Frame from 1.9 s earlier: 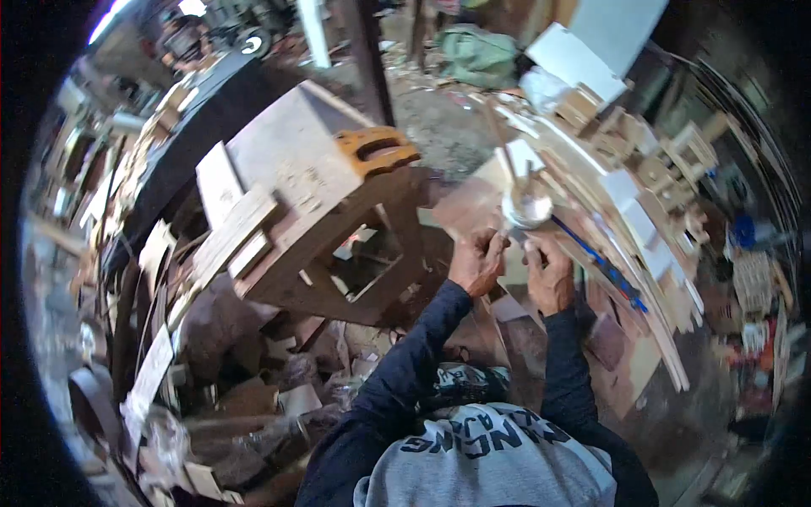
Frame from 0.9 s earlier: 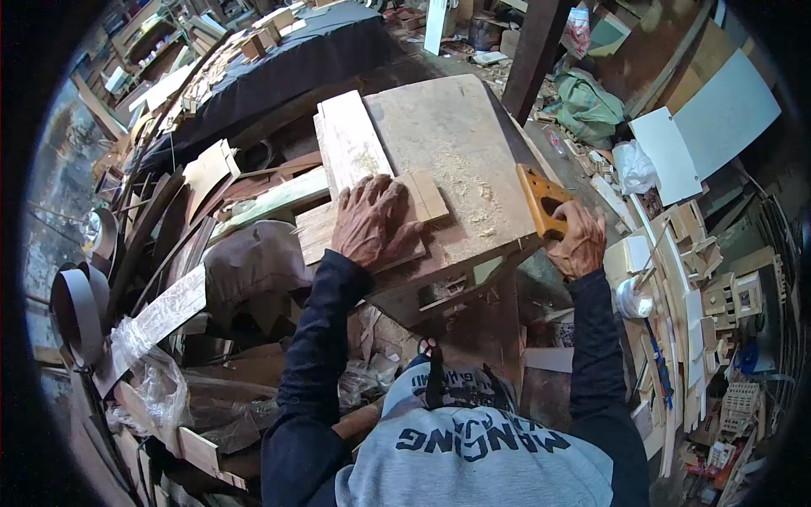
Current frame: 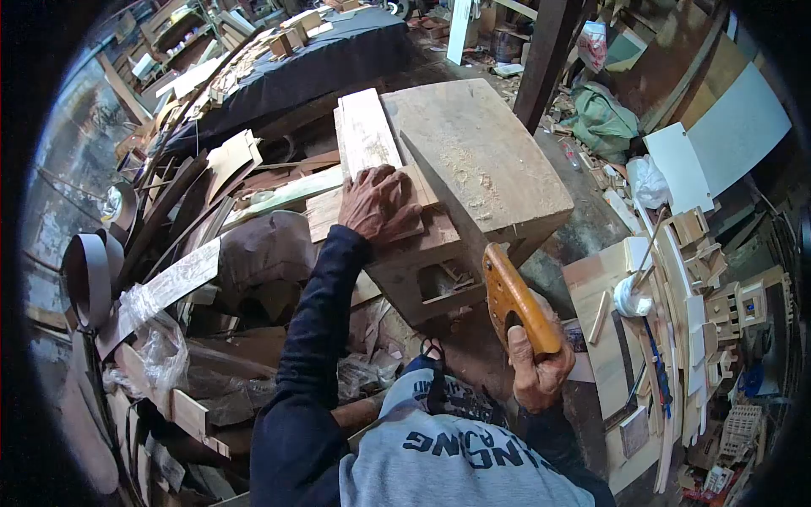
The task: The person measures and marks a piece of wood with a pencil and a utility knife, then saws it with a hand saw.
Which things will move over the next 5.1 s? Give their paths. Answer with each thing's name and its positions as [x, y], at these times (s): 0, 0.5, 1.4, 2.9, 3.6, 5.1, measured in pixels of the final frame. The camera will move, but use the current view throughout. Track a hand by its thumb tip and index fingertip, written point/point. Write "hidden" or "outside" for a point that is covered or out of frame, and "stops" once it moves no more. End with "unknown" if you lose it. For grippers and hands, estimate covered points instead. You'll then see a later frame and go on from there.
hand saw with orange wooden handle: [497, 266] [495, 293] [485, 301] [475, 277] [482, 284] [482, 290]
left hand: [416, 211]/[402, 175] [417, 197]/[401, 172] [408, 185]/[403, 166] stops
right hand: [517, 328]/[531, 296] [511, 363]/[524, 330] [494, 375]/[515, 342] [490, 350]/[501, 318] [498, 357]/[509, 322] [498, 365]/[512, 332]

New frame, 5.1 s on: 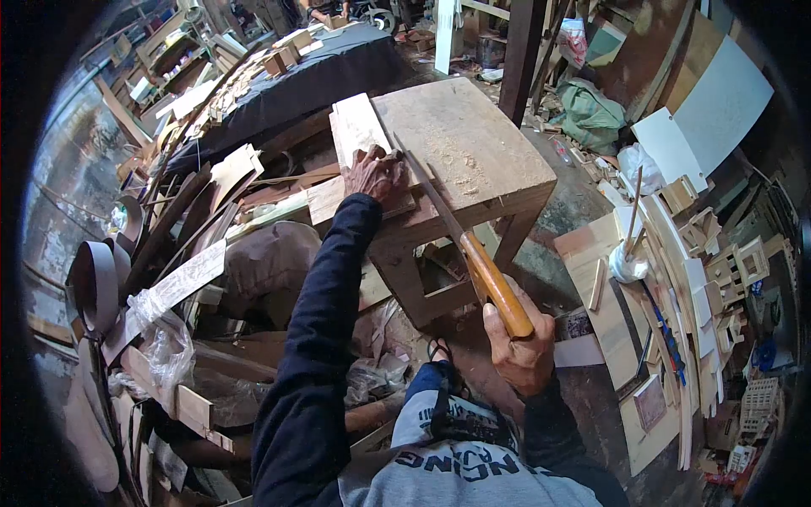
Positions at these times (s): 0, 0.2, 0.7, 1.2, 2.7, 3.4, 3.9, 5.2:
hand saw with orange wooden handle: [471, 247] [472, 246] [476, 243] [475, 243] [468, 231] [465, 222] [464, 216] [460, 216]
left hand: [399, 168]/[397, 160] [394, 162]/[392, 159] [396, 153]/[387, 151] [399, 151]/[381, 152] [395, 157]/[386, 153] [396, 151]/[383, 153] [399, 151]/[384, 151] [397, 157]/[388, 156]
right hand: [492, 308]/[502, 276] [491, 307]/[501, 272] [494, 305]/[506, 276] [493, 305]/[505, 273] [489, 290]/[497, 257] [487, 278]/[491, 246] [486, 270]/[491, 245] [484, 268]/[487, 241]

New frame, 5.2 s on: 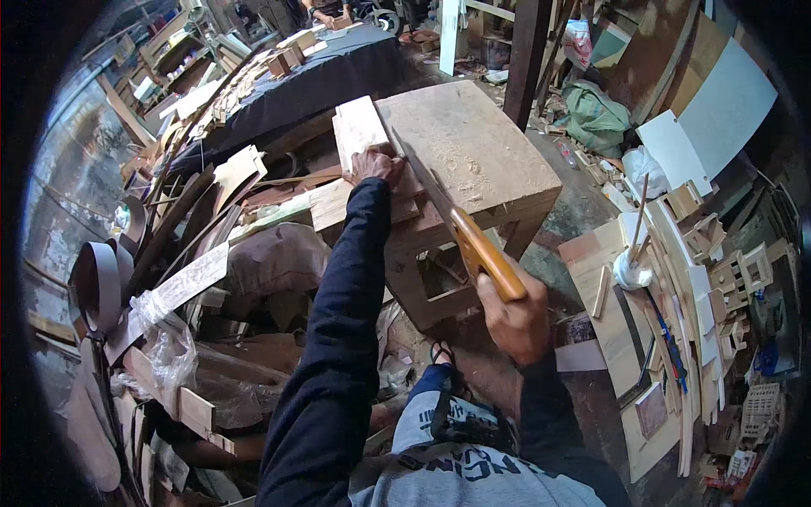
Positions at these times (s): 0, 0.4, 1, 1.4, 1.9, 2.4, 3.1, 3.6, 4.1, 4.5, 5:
hand saw with orange wooden handle: [463, 226] [463, 223] [462, 226] [471, 234] [463, 220] [451, 204] [466, 232] [457, 220] [456, 222] [450, 202] [453, 210]
right hand: [486, 279]/[490, 251] [490, 282]/[494, 253] [489, 286]/[491, 254] [499, 292]/[502, 272] [489, 282]/[494, 250] [473, 258]/[476, 227] [493, 295]/[496, 263] [482, 278]/[486, 245] [482, 279]/[485, 248] [471, 259]/[470, 233] [478, 264]/[480, 235]

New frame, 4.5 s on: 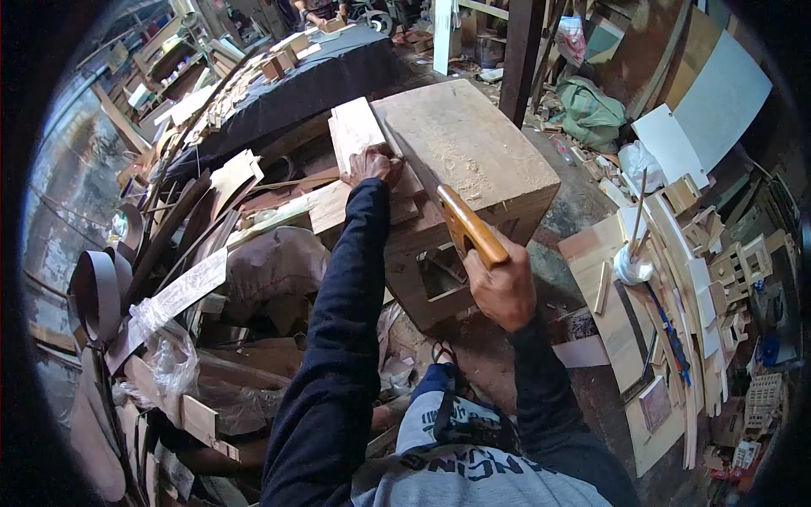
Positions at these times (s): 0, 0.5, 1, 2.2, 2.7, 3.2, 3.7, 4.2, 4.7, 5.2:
hand saw with orange wooden handle: [450, 202] [454, 210] [454, 205] [450, 209] [472, 238] [488, 257] [487, 260] [479, 248] [474, 244] [469, 237]
right hand: [473, 258]/[471, 232] [480, 263]/[481, 234] [477, 260]/[478, 231] [474, 258]/[476, 228] [503, 299]/[504, 264] [519, 322]/[521, 286] [512, 318]/[516, 281] [504, 316]/[510, 277] [502, 312]/[508, 273] [496, 305]/[501, 263]

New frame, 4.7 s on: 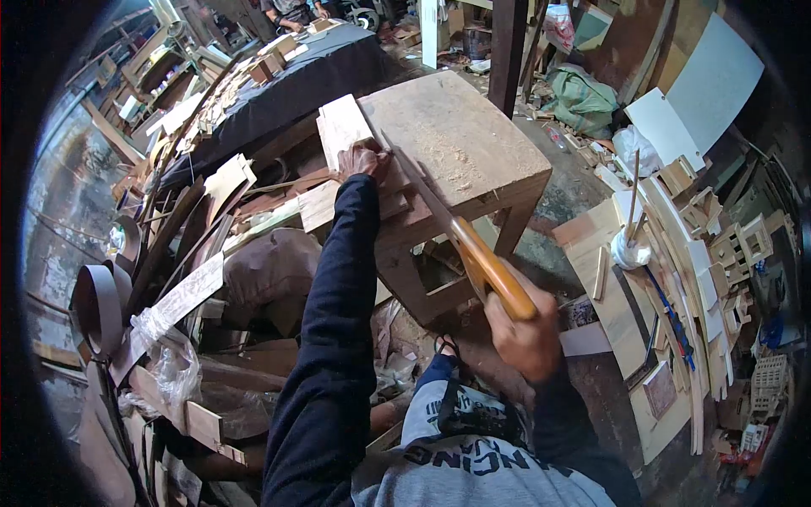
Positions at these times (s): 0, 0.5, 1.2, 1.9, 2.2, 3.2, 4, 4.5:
hand saw with orange wooden handle: [463, 233] [456, 227] [454, 227] [429, 193] [444, 196] [475, 217] [462, 243] [444, 227]
right hand: [494, 302]/[498, 261] [488, 294]/[491, 251] [483, 290]/[486, 252] [449, 250]/[455, 221] [467, 263]/[475, 229] [503, 282]/[503, 244] [485, 319]/[492, 278] [466, 293]/[474, 249]

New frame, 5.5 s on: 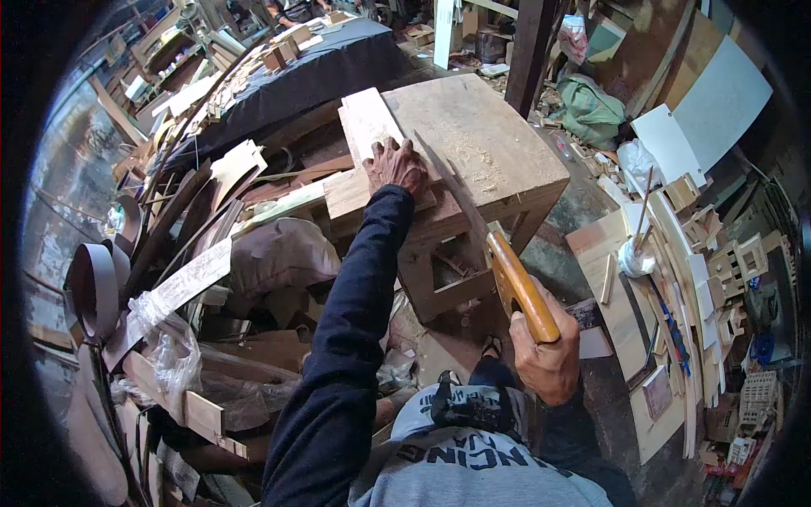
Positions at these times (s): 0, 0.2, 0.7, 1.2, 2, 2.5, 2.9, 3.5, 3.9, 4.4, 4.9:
hand saw with orange wooden handle: [498, 247] [487, 223] [494, 233] [495, 239] [501, 243] [498, 234] [493, 224] [485, 214] [495, 227] [482, 206] [469, 188]
right hand: [517, 317]/[526, 273] [508, 291]/[512, 254] [513, 296]/[520, 256] [517, 308]/[524, 267] [521, 310]/[531, 268] [517, 301]/[525, 260] [515, 293]/[521, 256] [509, 279]/[511, 242] [517, 291]/[519, 255] [505, 260]/[502, 235] [493, 248]/[491, 219]

